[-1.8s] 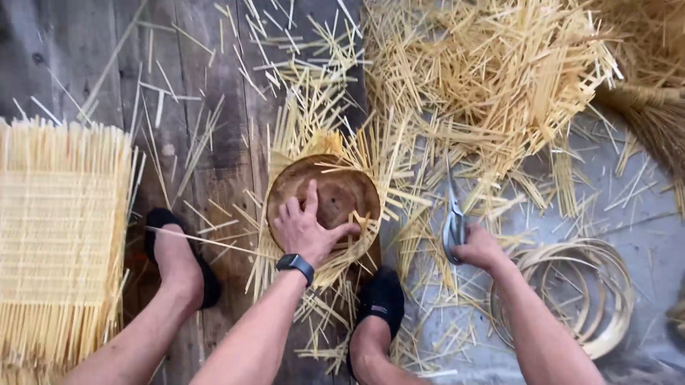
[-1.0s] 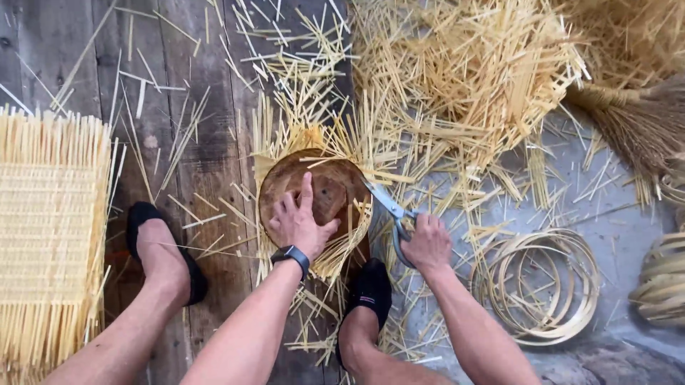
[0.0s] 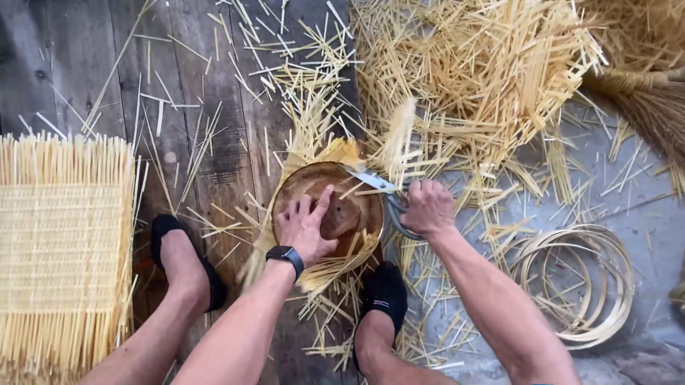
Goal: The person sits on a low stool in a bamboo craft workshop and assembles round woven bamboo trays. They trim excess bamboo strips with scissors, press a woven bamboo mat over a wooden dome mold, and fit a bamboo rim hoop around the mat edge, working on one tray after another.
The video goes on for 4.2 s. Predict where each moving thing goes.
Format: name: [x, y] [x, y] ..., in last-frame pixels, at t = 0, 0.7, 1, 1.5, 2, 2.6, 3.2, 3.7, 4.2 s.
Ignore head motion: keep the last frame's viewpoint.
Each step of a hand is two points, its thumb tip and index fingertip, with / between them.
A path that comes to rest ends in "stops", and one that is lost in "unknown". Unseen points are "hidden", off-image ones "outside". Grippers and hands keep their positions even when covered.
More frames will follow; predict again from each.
metal scissors: [391, 190] [401, 195] [399, 199] [401, 202] [410, 210] [390, 200] [391, 201] [388, 189] [375, 209]
round wooden dome mold: [327, 212] [323, 219] [322, 225] [321, 226] [325, 227] [329, 233] [322, 236] [318, 238] [312, 240]
round woven bamboo tray: [327, 216] [322, 221] [322, 228] [320, 228] [324, 229] [329, 235] [321, 237] [318, 239] [312, 241]
left hand: [332, 250]/[330, 192] [351, 247]/[344, 207] [341, 260]/[347, 219] [346, 243]/[307, 201] [348, 242]/[299, 201] [342, 256]/[319, 198] [321, 261]/[336, 205] [321, 262]/[336, 207] [350, 244]/[314, 215]
right hand: [405, 203]/[423, 197] [405, 205]/[426, 197] [418, 202]/[424, 198] [411, 212]/[429, 210] [409, 226]/[431, 207] [394, 209]/[418, 196] [399, 209]/[419, 202] [386, 211]/[419, 191] [378, 226]/[401, 209]

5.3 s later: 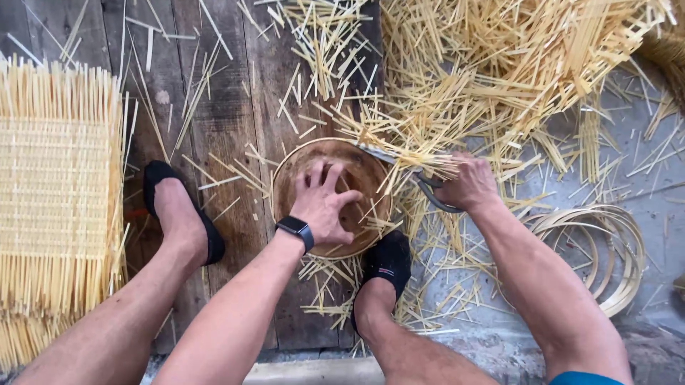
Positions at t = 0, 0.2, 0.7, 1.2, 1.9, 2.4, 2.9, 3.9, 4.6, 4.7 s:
metal scissors: [417, 173] [397, 159] [494, 168] [506, 170] stops
round wooden dome mold: [332, 198] [333, 196] [347, 209] [350, 220] [362, 211] [379, 183] [354, 187] [401, 168] [399, 212] [426, 221]
round woven bamboo tray: [332, 199] [332, 193] [360, 205] [376, 198] [436, 215] [603, 223] [447, 225] [486, 176] [374, 208] [331, 214]
left hand: [348, 238]/[357, 195] [343, 242]/[358, 200] [338, 181]/[310, 166] [359, 159]/[350, 156] [309, 176]/[308, 176] unknown
right hand: [424, 184]/[436, 163] [412, 161]/[421, 152] [487, 194]/[506, 187] [394, 191]/[398, 192] [418, 212]/[417, 218] [418, 209]/[411, 214] [395, 209]/[389, 218] [367, 186]/[406, 158] [413, 216]/[415, 183] [444, 226]/[441, 191]

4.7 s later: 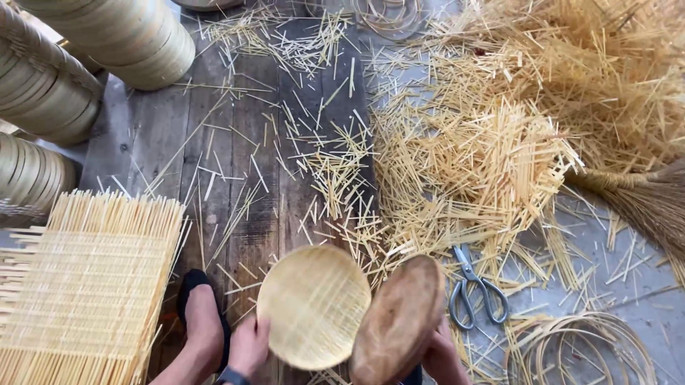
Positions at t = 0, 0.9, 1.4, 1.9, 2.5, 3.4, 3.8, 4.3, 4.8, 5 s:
round wooden dome mold: [398, 321] [342, 312] [324, 297] [321, 288] [323, 293] [318, 313] hidden hidden hidden hidden
round woven bamboo tray: [314, 307] [243, 2] [243, 2] [243, 2] [243, 2] hidden hidden hidden hidden hidden
woven bamboo mat: [86, 294] [86, 294] [76, 293] [33, 264] [99, 280] [280, 216] [321, 283] [317, 276] [317, 279] [322, 274]
left hand: [270, 319]/[267, 321] [294, 294]/[296, 293] [156, 303]/[125, 290] [66, 288]/[61, 284] [153, 321]/[125, 302] [244, 320]/[263, 303] [311, 325]/[296, 303] [305, 307]/[272, 278] [328, 338]/[324, 346] [320, 336]/[322, 337]
right hand: [420, 329]/[415, 298] [406, 304]/[386, 296] [375, 307]/[368, 303] [388, 310]/[376, 309] [385, 316]/[376, 315] [439, 285]/[396, 282] [399, 298]/[397, 296] [349, 307]/[372, 279] [352, 306]/[373, 277] [365, 298]/[389, 271]

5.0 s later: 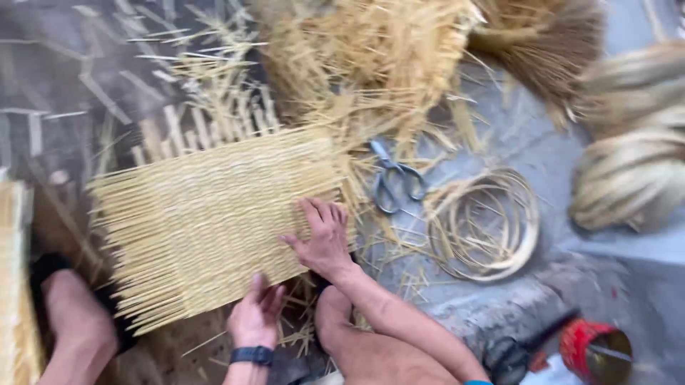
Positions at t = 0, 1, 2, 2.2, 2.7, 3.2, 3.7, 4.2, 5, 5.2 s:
woven bamboo mat: [230, 222] [229, 216] [229, 216] [229, 216] [229, 216] [229, 216] [229, 216] [229, 216] [218, 215] [208, 207]
bamboo rim hoop: hidden [498, 229] [304, 269] [236, 210] [256, 263] [233, 203] [238, 206] [247, 210] [239, 223] [240, 213]
left hand: [257, 279]/[259, 278] [308, 280]/[303, 276] [189, 182]/[229, 217] [58, 213]/[101, 218] [132, 202]/[131, 239] [159, 221]/[154, 216] [173, 235]/[174, 224] [186, 233]/[179, 225] [180, 248]/[172, 241] [195, 187]/[185, 181]
right hand: [290, 231]/[308, 196] [531, 185]/[536, 177] [271, 180]/[281, 158] [355, 114]/[320, 144] [324, 137]/[336, 185] [291, 179]/[294, 166] [294, 187]/[299, 178] [301, 189]/[305, 179] [296, 199]/[301, 189] [238, 274]/[229, 226]

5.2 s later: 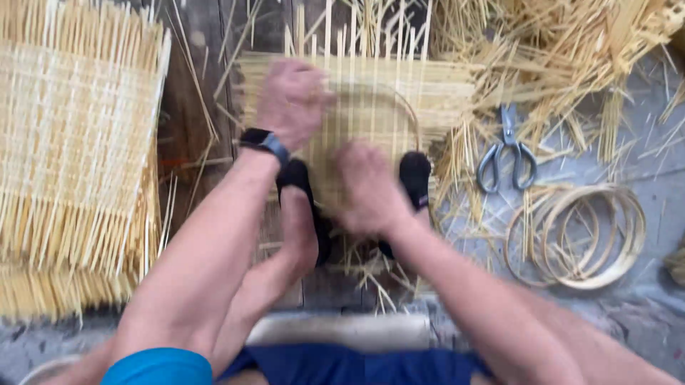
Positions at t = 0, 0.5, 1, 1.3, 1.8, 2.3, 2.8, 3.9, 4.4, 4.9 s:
metal scissors: [508, 142] [508, 142] [508, 142] [508, 142] [508, 142] [508, 142] [512, 150] [479, 158] [452, 139] [447, 133]
round wooden dome mold: hidden hidden hidden hidden hidden [438, 177] [393, 133] [391, 139] [387, 148] [393, 151]
woven bamboo mat: [359, 139] [354, 157] [350, 157] [347, 157] [348, 156] [417, 116] [415, 131] [407, 138] [406, 147] [411, 150]
bamboo rim hoop: [359, 150] [349, 170] [350, 169] [345, 163] [347, 162] [401, 109] [392, 135] [390, 142] [386, 151] [391, 153]
left hand: [328, 106]/[318, 95] [345, 95]/[346, 89] [347, 90]/[338, 101] [348, 79]/[337, 98] [324, 81]/[315, 114] [406, 111]/[379, 86] [385, 177]/[410, 121] [410, 171]/[395, 105] [399, 185]/[404, 117] [375, 195]/[413, 143]
right hand: [335, 209]/[344, 159] [341, 180]/[338, 153] [370, 89]/[374, 92] [392, 90]/[391, 118] [399, 96]/[394, 120] [628, 140]/[630, 151] [496, 188]/[524, 171] [476, 169]/[497, 171] [475, 153]/[483, 150] [467, 152]/[480, 147]

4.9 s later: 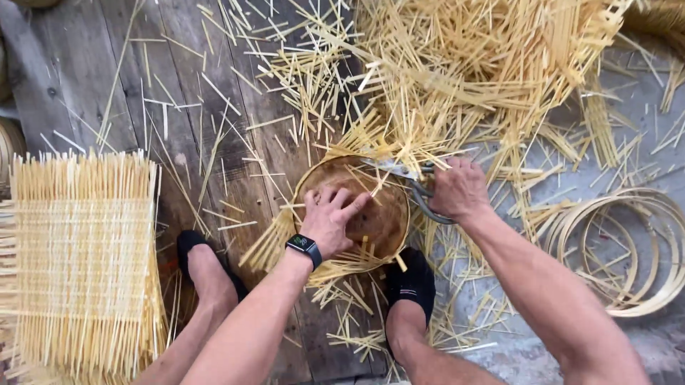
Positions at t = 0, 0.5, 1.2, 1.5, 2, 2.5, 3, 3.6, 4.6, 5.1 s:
metal scissors: [412, 176] [411, 179] [403, 175] [411, 185] [400, 182] [392, 187] [389, 186] [433, 213] [392, 194] [472, 164]
round wooden dome mold: [353, 210] [342, 216] [342, 224] [339, 223] [340, 230] [337, 227] [328, 229] [330, 230] [336, 236] [333, 239]
woven bamboo mat: [351, 212] [341, 218] [340, 224] [338, 223] [339, 229] [337, 227] [328, 229] [330, 230] [336, 236] [333, 239]
bamboo rim hoop: [352, 212] [342, 218] [342, 225] [339, 224] [340, 230] [337, 227] [328, 229] [330, 230] [336, 236] [333, 239]
left hand: [348, 252]/[367, 199] [368, 238]/[357, 198] [339, 272]/[367, 220] [367, 239]/[309, 198] [351, 245]/[329, 189] [335, 249]/[344, 195] [360, 251]/[351, 212] [367, 245]/[331, 198] [340, 270]/[364, 217] [304, 197]/[291, 183]
right hand: [434, 190]/[447, 182] [440, 181]/[443, 171] [416, 192]/[423, 164] [417, 202]/[442, 185] [415, 193]/[434, 181] [429, 183]/[429, 177] [417, 184]/[429, 182] [428, 196]/[438, 184] [410, 197]/[417, 190] [467, 190]/[488, 190]

